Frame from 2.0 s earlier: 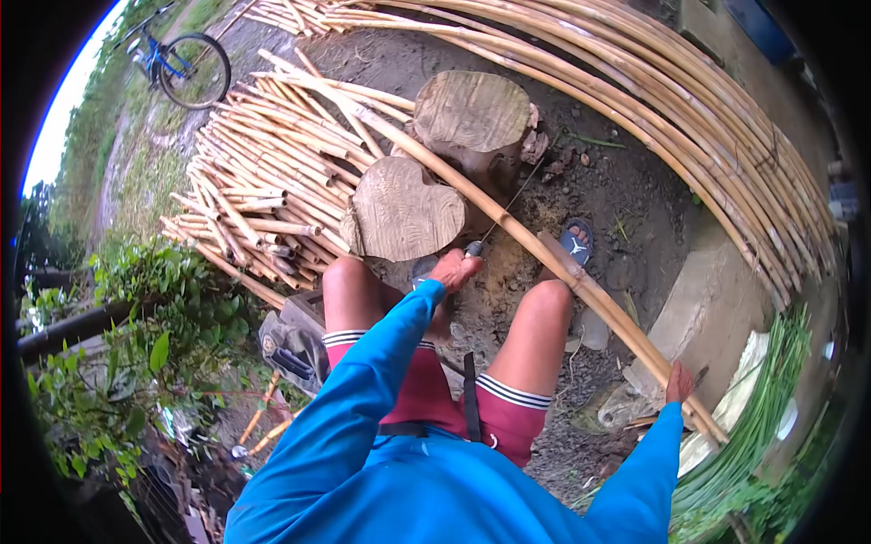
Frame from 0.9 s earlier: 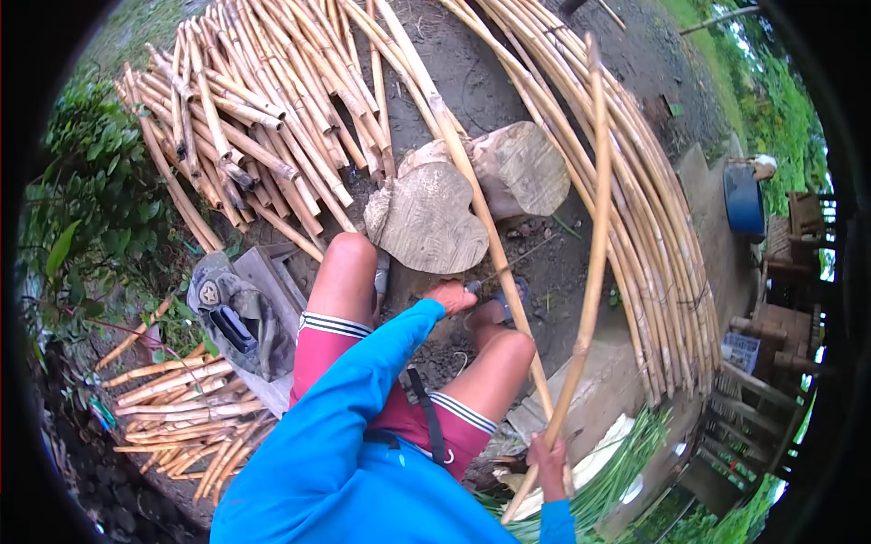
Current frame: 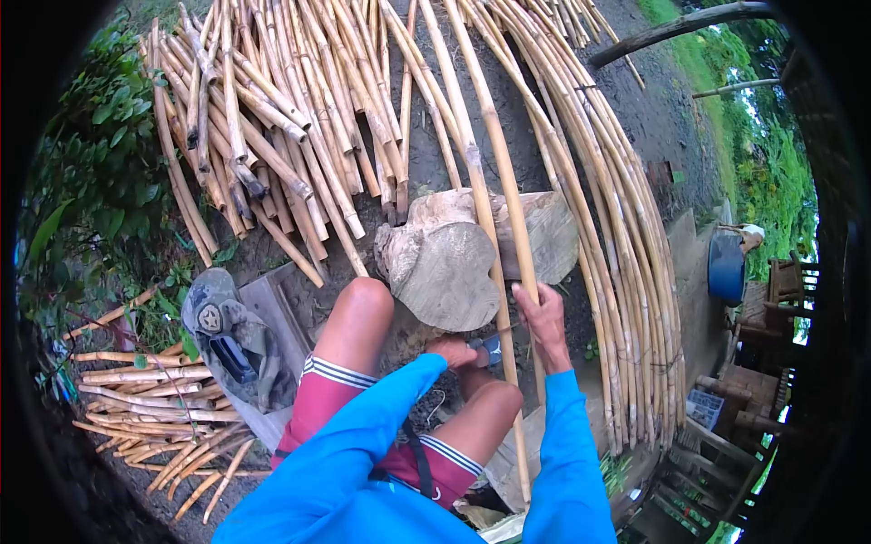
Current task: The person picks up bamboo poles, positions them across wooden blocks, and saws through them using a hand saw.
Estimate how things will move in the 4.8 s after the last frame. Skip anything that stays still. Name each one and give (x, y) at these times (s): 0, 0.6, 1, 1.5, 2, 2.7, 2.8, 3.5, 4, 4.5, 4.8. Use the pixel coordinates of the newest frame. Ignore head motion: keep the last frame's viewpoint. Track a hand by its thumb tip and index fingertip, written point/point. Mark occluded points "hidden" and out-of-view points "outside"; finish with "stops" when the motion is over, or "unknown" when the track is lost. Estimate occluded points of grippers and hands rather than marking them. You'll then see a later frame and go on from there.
hand saw: (495, 343) hidden hidden hidden (516, 315) (507, 318) (507, 321) (502, 320) (504, 321) (507, 343) (511, 356)
long bamboo pole: (487, 224) (487, 224) (487, 224) (487, 224) (487, 224) (487, 224) (487, 224) (487, 224) (487, 224) (500, 336) (513, 354)
shorter thin bamboo pole: (509, 184) (532, 191) (546, 213) (535, 194) (545, 223) (655, 374) (654, 369) (566, 434) stops
left hand: (470, 354)/(458, 344) (459, 355)/(446, 348) (446, 356)/(438, 349) (452, 351)/(446, 347) (447, 356)/(436, 352) (466, 353)/(453, 355) (467, 355)/(453, 357) (464, 352)/(454, 354) (469, 355)/(458, 358) (474, 368)/(459, 368) (476, 382)/(467, 382)
right hand: (515, 287)/(518, 297) (490, 212)/(497, 212) (494, 214)/(494, 220) (492, 209)/(495, 222) (497, 217)/(495, 226) (574, 388)/(570, 379) (584, 415)/(581, 418) (558, 490)/(567, 489) (550, 390)/(553, 391) (507, 353)/(507, 338) (516, 365)/(514, 356)

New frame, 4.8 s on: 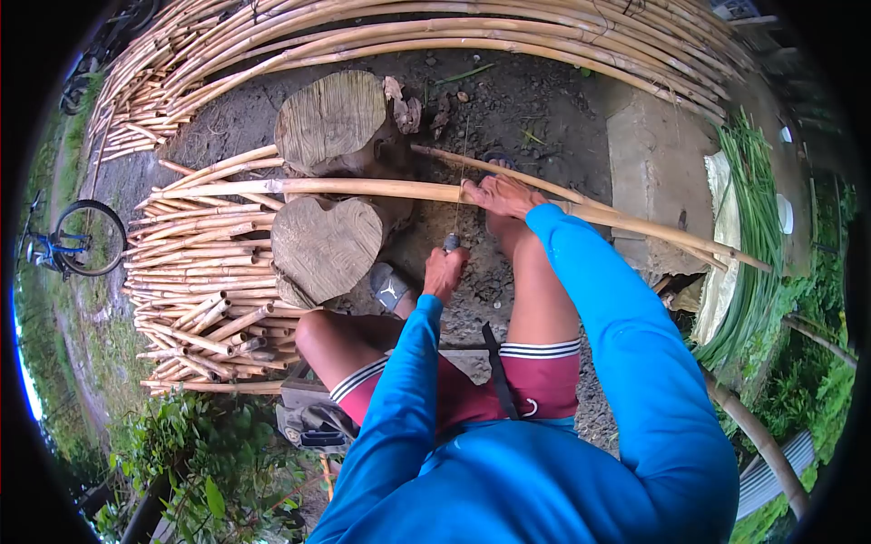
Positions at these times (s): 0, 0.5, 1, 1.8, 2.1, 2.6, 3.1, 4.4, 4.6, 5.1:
hand saw: (460, 196) (455, 205) (451, 219) (450, 210) (454, 220) (453, 213) (445, 219) (453, 219) (455, 218) (452, 246)
long bamboo pole: (456, 194) (451, 191) (446, 195) (448, 198) (434, 193) (441, 199) (455, 198) stops
left hand: (463, 253)/(459, 262) (459, 259)/(455, 273) (457, 273)/(454, 286) (458, 270)/(452, 278) (461, 268)/(454, 278) (456, 275)/(451, 279) (450, 272)/(444, 283) (455, 277)/(448, 284) (456, 275)/(449, 283) (454, 304)/(446, 311)
right hand: (472, 197)/(467, 190) (462, 197)/(469, 196) (467, 194)/(470, 187) (468, 209)/(482, 200) (447, 197)/(470, 205) (449, 205)/(465, 207) (496, 213)/(480, 198) (512, 218)/(525, 204) stops

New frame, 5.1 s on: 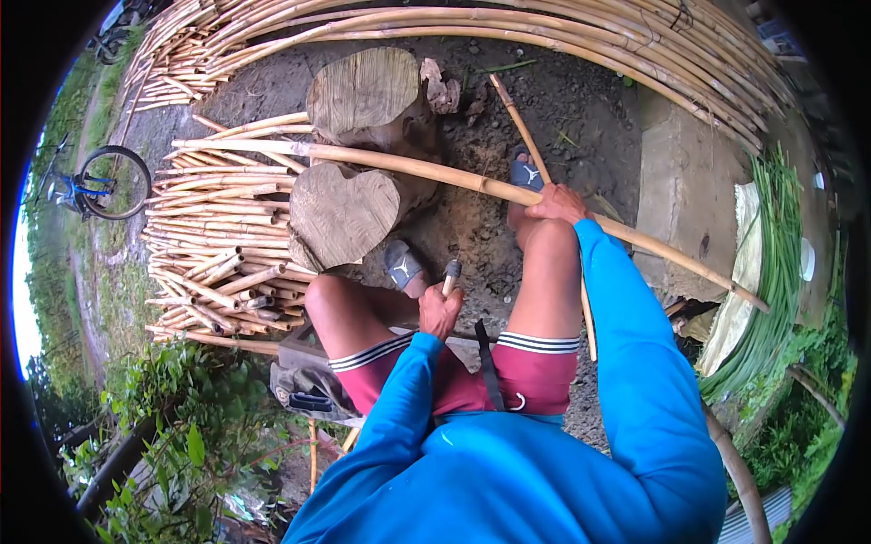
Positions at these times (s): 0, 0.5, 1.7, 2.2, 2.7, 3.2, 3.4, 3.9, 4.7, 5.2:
hand saw: (467, 231) (471, 219) (466, 236) (479, 176) (463, 220) (458, 234) (471, 196) (455, 248) (454, 231) (469, 177)
left hand: (460, 288)/(452, 294) (465, 276)/(457, 282) (459, 294)/(453, 301) (466, 238)/(458, 254) (459, 281)/(447, 286) (454, 299)/(444, 301) (466, 269)/(456, 267) (451, 306)/(448, 306) (450, 300)/(444, 301) (460, 239)/(450, 249)

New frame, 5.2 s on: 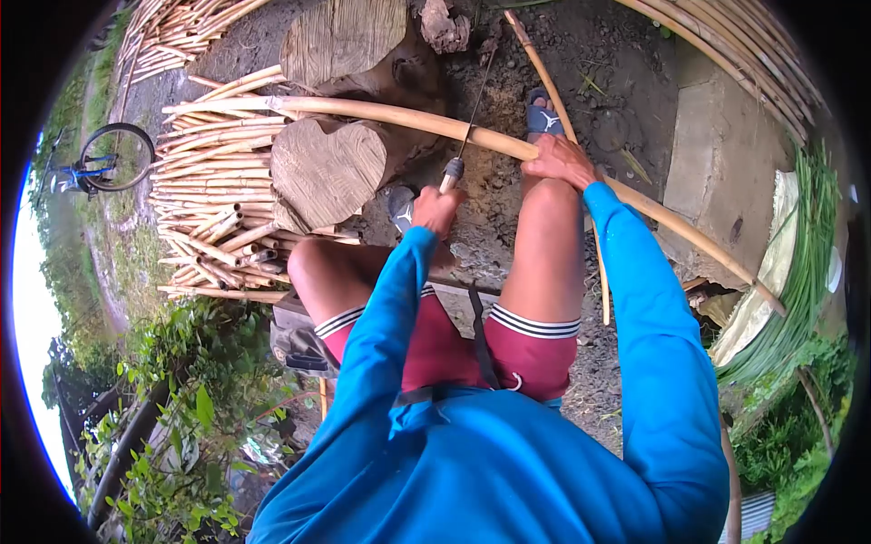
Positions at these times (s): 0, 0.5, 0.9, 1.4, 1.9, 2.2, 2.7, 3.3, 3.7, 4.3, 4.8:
hand saw: (471, 125) (441, 207) (438, 223) (460, 159) (449, 189) (479, 114) (444, 211) (457, 155) stops
left hand: (459, 195)/(450, 205) (434, 263)/(429, 261) (426, 273)/(421, 263) (450, 233)/(442, 243) (438, 268)/(433, 260) (464, 180)/(455, 194) (435, 278)/(426, 289) (449, 225)/(442, 231) (445, 230)/(437, 235) (441, 237)/(435, 247) (447, 228)/(439, 243)
right hand: (529, 167)/(543, 161) (529, 166)/(541, 159) (531, 164)/(542, 158) (531, 166)/(541, 160) (531, 168)/(542, 160) (532, 168)/(544, 161) (528, 166)/(538, 157) (510, 164)/(521, 152) (500, 165)/(517, 156) (488, 160)/(513, 165) (485, 159)/(515, 160)

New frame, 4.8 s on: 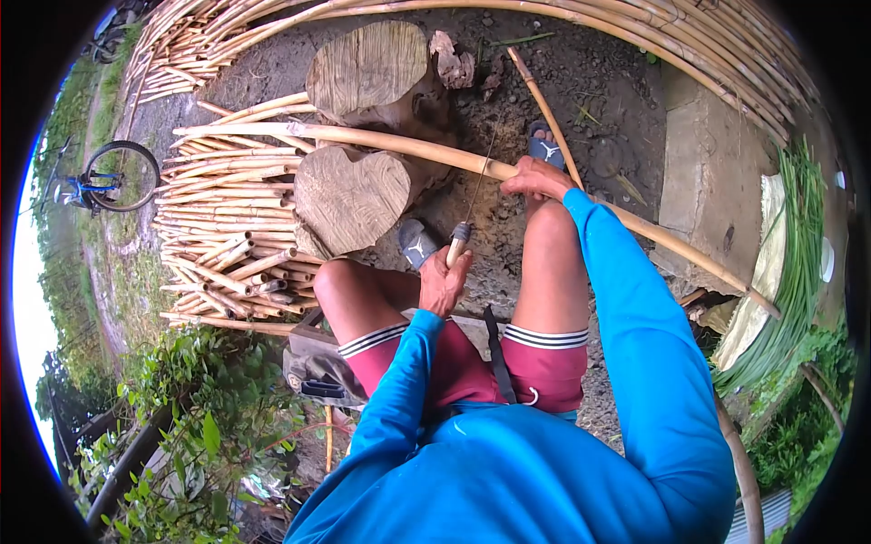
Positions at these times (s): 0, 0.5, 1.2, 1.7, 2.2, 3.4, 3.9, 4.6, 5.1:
hand saw: (476, 188) (470, 210) (482, 177) (484, 174) (490, 153) (479, 191) (481, 176) (446, 250) (446, 206)
left hand: (470, 252)/(461, 267) (460, 277)/(454, 286) (472, 244)/(459, 251) (477, 243)/(468, 250) (477, 214)/(466, 224) (469, 260)/(458, 267) (473, 243)/(463, 251) (438, 325)/(437, 314) (445, 275)/(440, 280)
right hand: (501, 188)/(527, 189) (504, 188)/(526, 190) (504, 188)/(532, 191) (513, 190)/(529, 192) (512, 191)/(527, 193) (515, 191)/(527, 190) (513, 190)/(525, 188) (512, 185)/(525, 179) (524, 185)/(536, 171)

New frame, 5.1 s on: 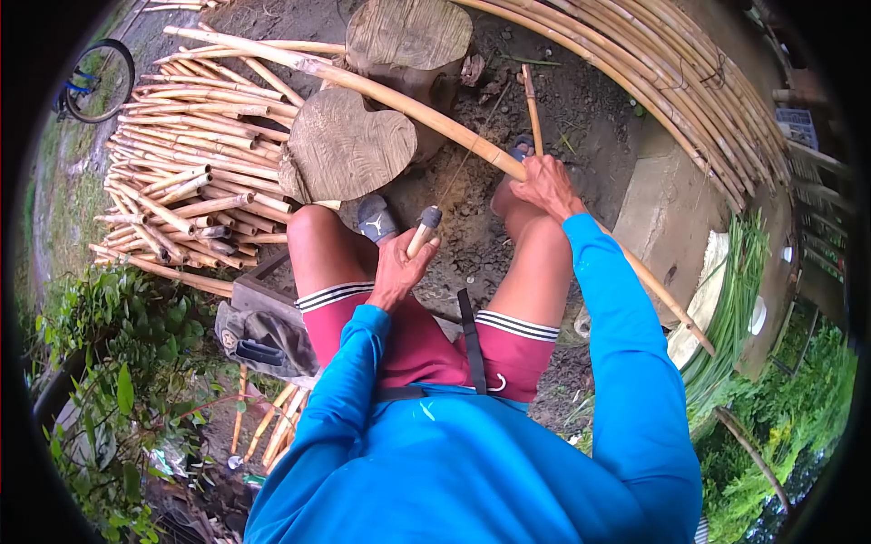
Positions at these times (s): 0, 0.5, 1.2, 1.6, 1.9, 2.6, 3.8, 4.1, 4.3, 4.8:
hand saw: (453, 177) (472, 177) (468, 175) (471, 172) (467, 167) (459, 165) (467, 158) (475, 161) stops
long bamboo pole: (476, 144) (464, 141) (420, 114) (426, 108) (431, 116) (470, 139) (473, 141) (479, 145) (474, 142) (467, 138)
left hand: (436, 242)/(425, 248) (444, 246)/(428, 252) (445, 246)/(432, 245) (443, 249)/(430, 249) (440, 242)/(431, 238) (439, 241)/(422, 247) (448, 229)/(435, 228) (454, 222)/(440, 224) stops
right hand: (519, 181)/(531, 172) (512, 186)/(528, 182) (511, 187)/(521, 196) (512, 172)/(528, 173) (509, 176)/(526, 172) (509, 176)/(521, 167) (499, 181)/(504, 178) (503, 153)/(500, 168) (502, 158)/(494, 161) (495, 146)/(508, 173)

